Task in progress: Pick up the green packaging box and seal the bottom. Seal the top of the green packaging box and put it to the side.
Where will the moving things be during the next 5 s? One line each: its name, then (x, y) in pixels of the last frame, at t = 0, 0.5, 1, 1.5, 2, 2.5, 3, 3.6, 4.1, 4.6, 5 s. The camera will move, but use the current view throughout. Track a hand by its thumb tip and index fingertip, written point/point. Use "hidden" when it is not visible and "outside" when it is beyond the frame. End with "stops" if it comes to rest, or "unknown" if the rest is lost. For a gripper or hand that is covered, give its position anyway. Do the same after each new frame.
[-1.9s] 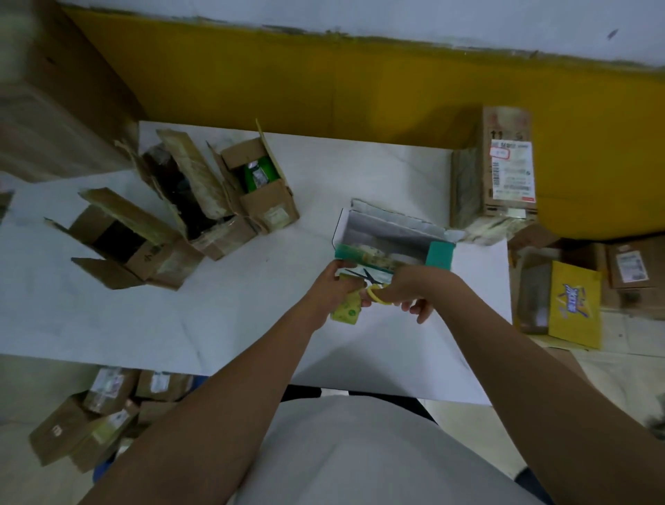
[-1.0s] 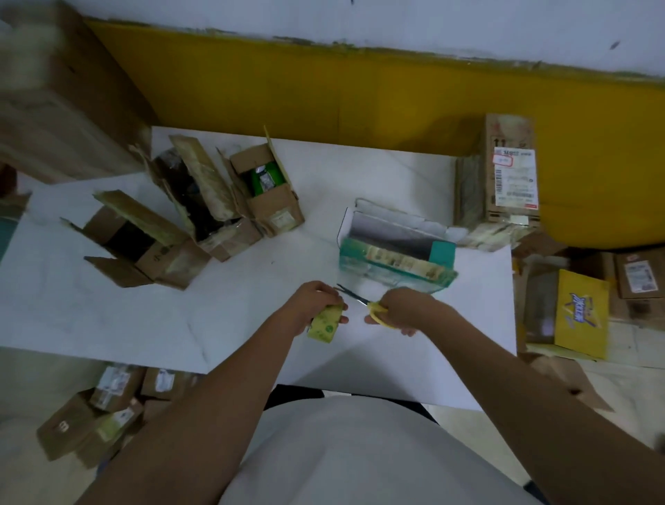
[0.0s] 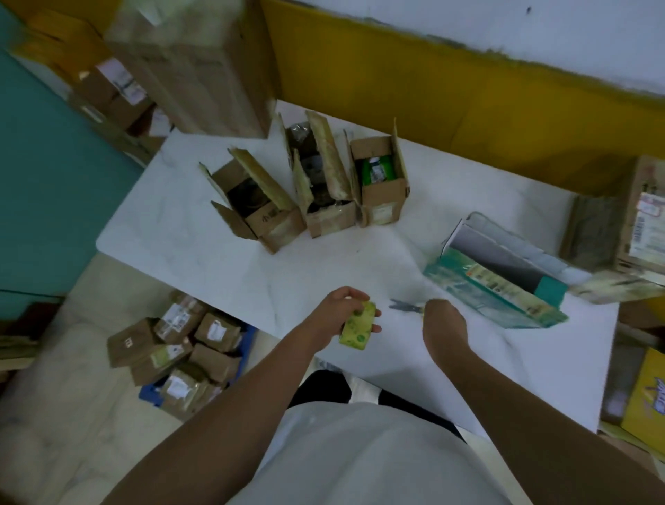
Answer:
green packaging box: (499, 276) (499, 276) (499, 276) (499, 276) (499, 276) (499, 276) (499, 276) (478, 277) (477, 276) (481, 279) (479, 282)
yellow-green tape roll: (359, 325) (331, 326) (278, 340) (260, 356) (265, 365) (269, 354) hidden hidden hidden hidden hidden
left hand: (361, 311)/(369, 303) (331, 314)/(339, 301) (283, 326)/(278, 298) (267, 325)/(259, 303) (266, 337)/(253, 341) (274, 322)/(272, 327) (268, 294)/(257, 290) (454, 274)/(454, 271) (463, 284)/(482, 260) (460, 264)/(472, 215) (448, 268)/(462, 251)
right hand: (434, 316)/(431, 312) (340, 295)/(343, 294) (290, 315)/(290, 312) (287, 319)/(277, 316) (282, 331)/(272, 328) (285, 304)/(296, 290) (330, 325)/(328, 317) (501, 300)/(498, 303) (521, 308)/(524, 306) (555, 302)/(581, 271) (542, 312)/(548, 276)

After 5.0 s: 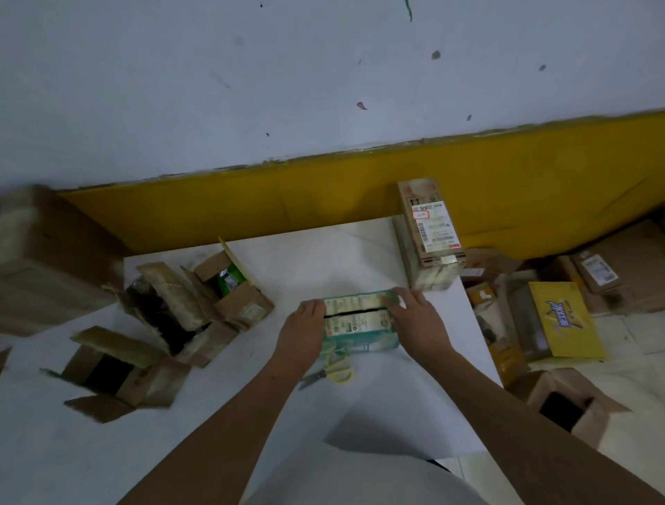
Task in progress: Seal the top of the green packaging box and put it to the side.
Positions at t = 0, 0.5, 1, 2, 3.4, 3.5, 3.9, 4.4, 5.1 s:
yellow-green tape roll: hidden hidden hidden hidden outside (193, 494) (276, 399) (358, 352) (389, 320)
left hand: (316, 333)/(320, 313) (347, 347)/(331, 302) (336, 351)/(326, 294) (330, 340)/(313, 296) (194, 474)/(194, 491) (202, 448)/(203, 456) (299, 362)/(296, 375) (377, 337)/(385, 347) (414, 311)/(415, 316)
right hand: (399, 326)/(387, 297) (379, 351)/(383, 296) (373, 342)/(371, 292) (344, 336)/(331, 306) (225, 481)/(237, 471) (213, 455)/(224, 458) (294, 358)/(296, 360) (383, 320)/(371, 309) (425, 287)/(423, 291)

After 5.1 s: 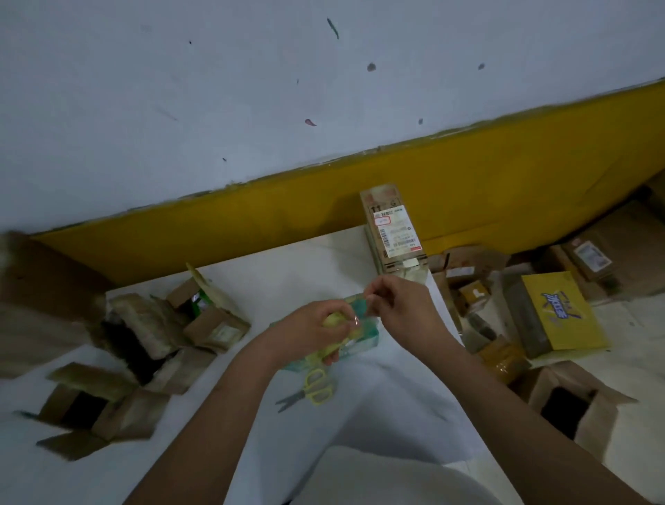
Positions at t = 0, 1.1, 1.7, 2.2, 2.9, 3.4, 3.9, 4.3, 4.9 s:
green packaging box: (348, 333) (335, 334) (335, 334) (332, 333) (331, 335) (332, 336) (324, 330) (321, 330) (325, 305)
yellow-green tape roll: (335, 331) (335, 302) (333, 308) (334, 310) (342, 300) (328, 296) (262, 336) (272, 343) (275, 348)
left hand: (357, 320)/(359, 325) (340, 327)/(318, 310) (327, 325)/(315, 309) (329, 327)/(318, 309) (329, 311)/(325, 295) (335, 306)/(319, 293) (266, 348)/(256, 324) (265, 365)/(261, 343) (277, 344)/(278, 338)
right hand: (372, 294)/(368, 298) (376, 277)/(366, 276) (374, 286)/(369, 285) (380, 298)/(373, 299) (363, 286)/(357, 288) (364, 288)/(364, 299) (362, 285)/(366, 298) (340, 296)/(359, 284) (276, 332)/(295, 293)

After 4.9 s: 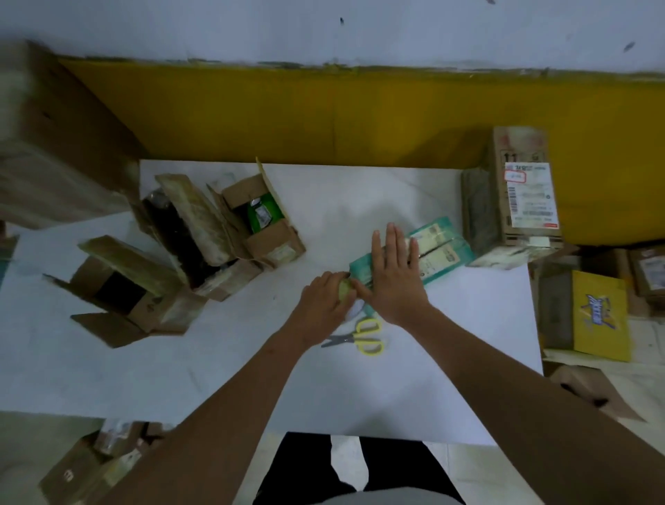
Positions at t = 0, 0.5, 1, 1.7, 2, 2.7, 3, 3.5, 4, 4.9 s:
green packaging box: (416, 260) (410, 266) (410, 266) (413, 249) (409, 242) (400, 255) stops
yellow-handled scissors: (356, 337) (356, 336) (366, 358) (359, 247) (352, 241) (372, 322) (379, 325) (382, 360) (370, 354) (370, 354)
yellow-green tape roll: (346, 292) (346, 315) (347, 319) (340, 317) (338, 322) (341, 328) (341, 336) (314, 355) (313, 365) (215, 484)
left hand: (354, 290)/(348, 279) (353, 303)/(354, 291) (353, 307)/(356, 293) (352, 309)/(351, 293) (354, 310)/(356, 298) (362, 317)/(359, 301) (358, 315)/(361, 311) (328, 336)/(327, 334) (320, 354)/(323, 341) (214, 448)/(192, 438)
right hand: (352, 275)/(380, 234) (367, 357)/(360, 336) (369, 363)/(379, 353) (362, 266)/(369, 258) (348, 261)/(358, 246) (365, 328)/(389, 343) (372, 335)/(395, 348) (377, 377)/(401, 369) (342, 339)/(349, 332) (222, 427)/(217, 436)

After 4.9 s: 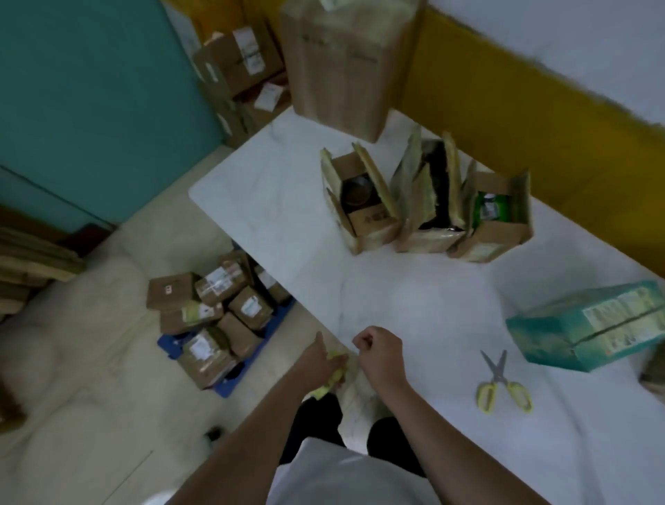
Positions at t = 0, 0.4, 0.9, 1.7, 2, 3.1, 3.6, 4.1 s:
green packaging box: (590, 327) (590, 327) (590, 327) (595, 318) (584, 310) outside outside outside
yellow-green tape roll: (328, 379) (332, 357) (331, 358) hidden hidden hidden hidden hidden
left hand: (348, 353)/(324, 333) (344, 338)/(340, 332) (340, 321)/(326, 333) (565, 319)/(565, 300) (554, 315)/(550, 301) outside outside outside
right hand: (361, 343)/(356, 346) (349, 325)/(354, 328) (361, 368)/(352, 338) (573, 341)/(594, 320) (557, 344)/(587, 321) outside outside outside

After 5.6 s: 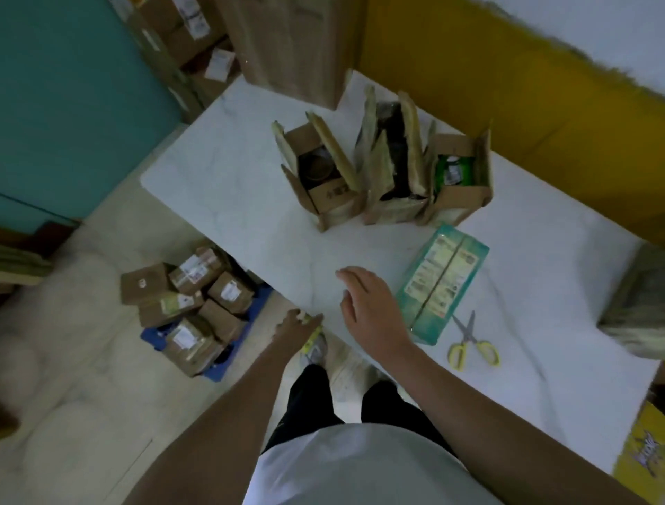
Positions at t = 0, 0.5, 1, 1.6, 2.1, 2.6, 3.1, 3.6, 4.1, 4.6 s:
green packaging box: (441, 283) (441, 283) (441, 283) (441, 283) (446, 288) (459, 298) (554, 287) (564, 262) (536, 239) (608, 253)
yellow-green tape roll: (310, 335) (298, 325) (396, 283) (386, 276) (406, 289) (435, 306) (461, 279) (512, 211) (523, 189) (515, 182)
left hand: (327, 310)/(298, 315) (320, 300)/(314, 305) (425, 285)/(412, 272) (402, 287)/(378, 271) (418, 301)/(401, 286) (450, 312)/(420, 298) (495, 289)/(449, 264) (506, 192)/(517, 209) (523, 200)/(500, 189) (496, 153)/(504, 135)
right hand: (349, 291)/(341, 273) (322, 299)/(317, 321) (453, 284)/(439, 290) (472, 335)/(456, 335) (463, 303)/(476, 311) (473, 310)/(511, 315) (613, 327)/(583, 315) (635, 311)/(580, 283) (638, 259)/(567, 253) outside/(602, 280)

